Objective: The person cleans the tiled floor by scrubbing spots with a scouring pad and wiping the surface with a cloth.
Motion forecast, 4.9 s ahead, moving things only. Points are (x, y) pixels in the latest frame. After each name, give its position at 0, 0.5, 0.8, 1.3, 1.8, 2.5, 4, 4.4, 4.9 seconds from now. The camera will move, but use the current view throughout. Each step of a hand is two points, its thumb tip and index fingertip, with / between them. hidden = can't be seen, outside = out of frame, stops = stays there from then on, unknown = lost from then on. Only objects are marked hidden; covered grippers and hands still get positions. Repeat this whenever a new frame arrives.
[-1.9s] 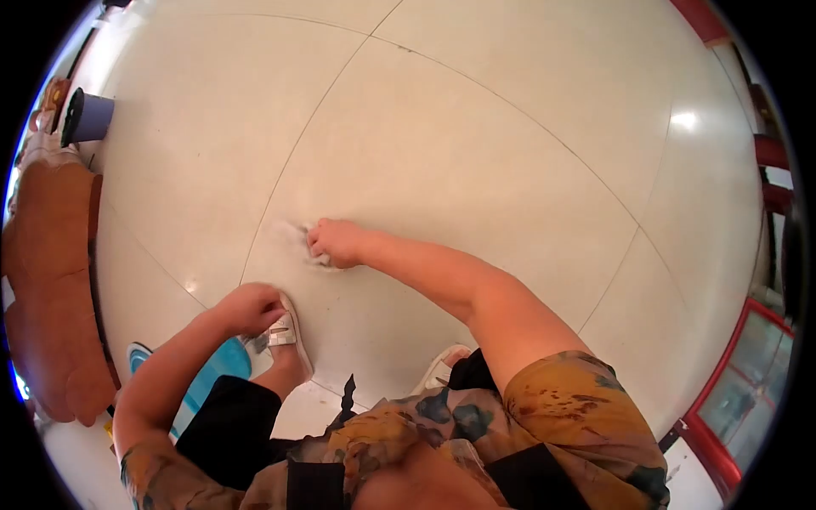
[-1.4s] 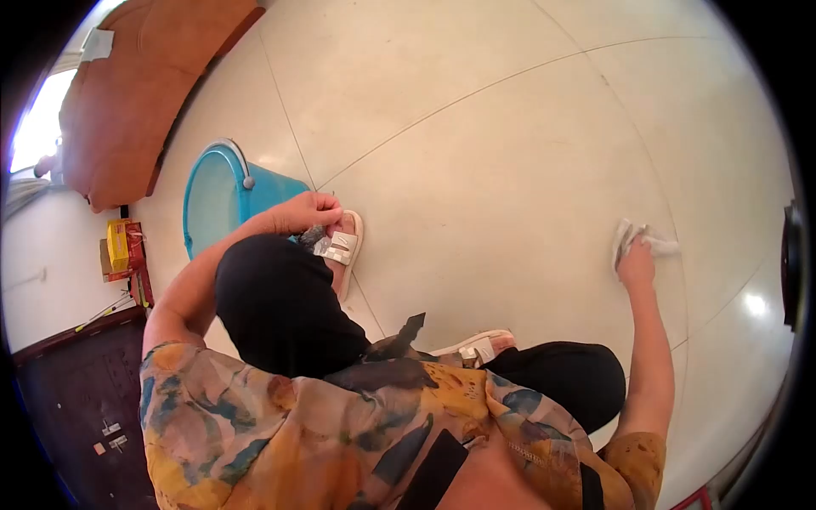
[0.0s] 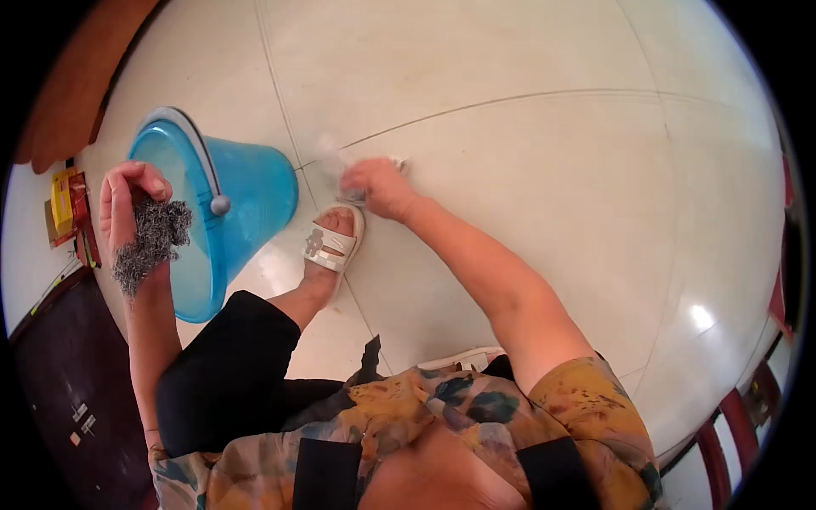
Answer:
off-white cleaning cloth: (347, 178) (495, 161) (408, 296) (439, 280) (613, 310) (613, 299) (583, 83) (370, 216) (575, 189)
steel wool scouring pad: (153, 240) (171, 236) (207, 236) (194, 229) (194, 209) (226, 198) (202, 264) (175, 246) (330, 287)
left hand: (116, 177)/(141, 165) (144, 183)/(169, 173) (173, 184)/(207, 172) (171, 172)/(201, 158) (182, 154)/(206, 144) (222, 138)/(241, 133) (191, 200)/(215, 209) (153, 168)/(181, 164) (376, 190)/(386, 218)
right hand: (377, 179)/(353, 171) (505, 198)/(497, 178) (424, 275)/(406, 272) (447, 301)/(433, 292) (598, 329)/(612, 303) (604, 306)/(617, 295) (575, 89)/(579, 85) (393, 201)/(376, 193) (582, 209)/(592, 189)

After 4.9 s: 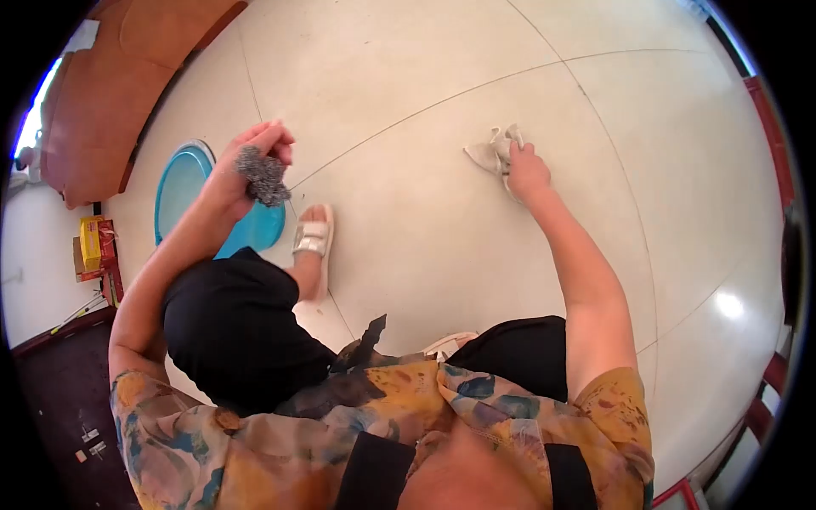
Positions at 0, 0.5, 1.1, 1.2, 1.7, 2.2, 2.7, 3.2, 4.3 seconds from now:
off-white cleaning cloth: (498, 153) (495, 144) (493, 161) (492, 186) (457, 38) (313, 68) (427, 6) outside (370, 24)
steel wool scouring pad: (263, 176) (345, 88) (303, 92) (304, 106) (319, 119) (309, 117) stops
left hand: (280, 121)/(289, 137) (351, 67)/(357, 74) (292, 80)/(291, 86) (292, 92)/(291, 95) (309, 107)/(305, 106) (299, 101)/(298, 106) (303, 96)/(299, 104) stops
right hand: (509, 167)/(515, 149) (507, 180)/(512, 145) (480, 191)/(509, 165) (486, 189)/(508, 173) (472, 42)/(484, 38) (325, 70)/(325, 64) (435, 24)/(433, 9) outside (397, 20)/(384, 13)

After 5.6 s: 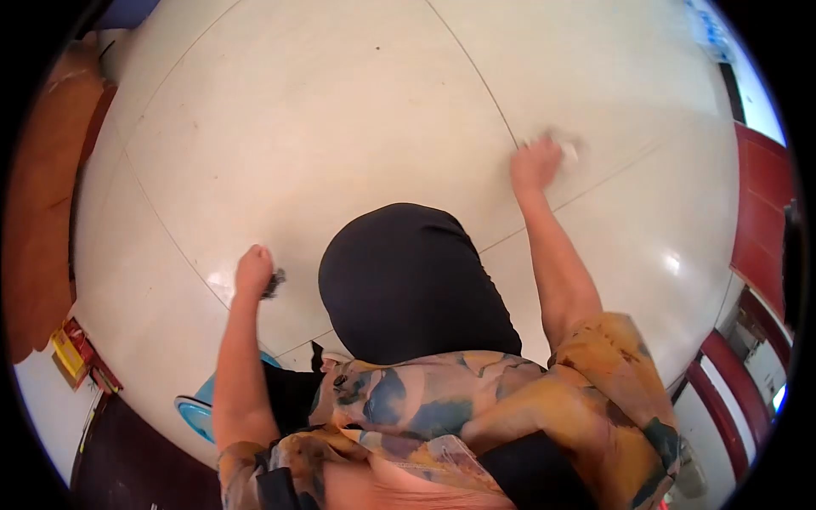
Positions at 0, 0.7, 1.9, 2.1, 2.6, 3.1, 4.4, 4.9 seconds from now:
off-white cleaning cloth: (558, 149) (240, 157) (240, 157) (240, 157) (240, 157) (240, 157) (233, 169) (225, 171)
steel wool scouring pad: (273, 282) (344, 152) (451, 76) (466, 51) (454, 66) (449, 91) (437, 53) (426, 120)
left hand: (264, 247)/(262, 255) (315, 140)/(340, 129) (314, 167)/(329, 167) (312, 168)/(328, 169) (303, 165)/(317, 164) (234, 161)/(225, 163) (275, 189)/(233, 185) unknown
right hand: (524, 149)/(542, 139) (351, 153)/(334, 134) (457, 83)/(457, 70) (466, 69)/(470, 61) (463, 73)/(469, 67) (459, 84)/(464, 76) (437, 63)/(453, 64) (432, 104)/(441, 101)

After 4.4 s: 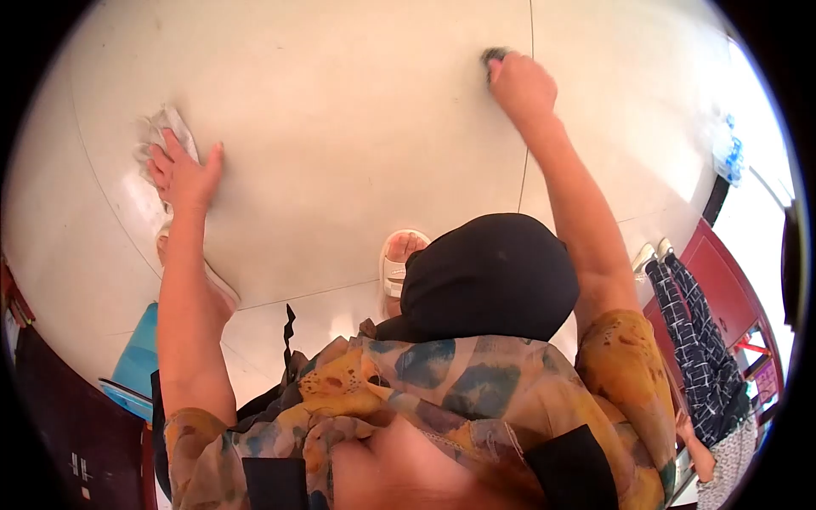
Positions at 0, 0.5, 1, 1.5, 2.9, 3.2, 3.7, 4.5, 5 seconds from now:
off-white cleaning cloth: (167, 143) (156, 145) (144, 147) (131, 151) (125, 144) hidden hidden (128, 157) (126, 163)
steel wool scouring pad: (493, 59) (436, 129) (342, 81) outside outside hidden hidden hidden (143, 23)
right hand: (487, 72)/(501, 80) (454, 117)/(463, 116) (366, 56)/(377, 53) (292, 3)/(309, 10) outside unknown

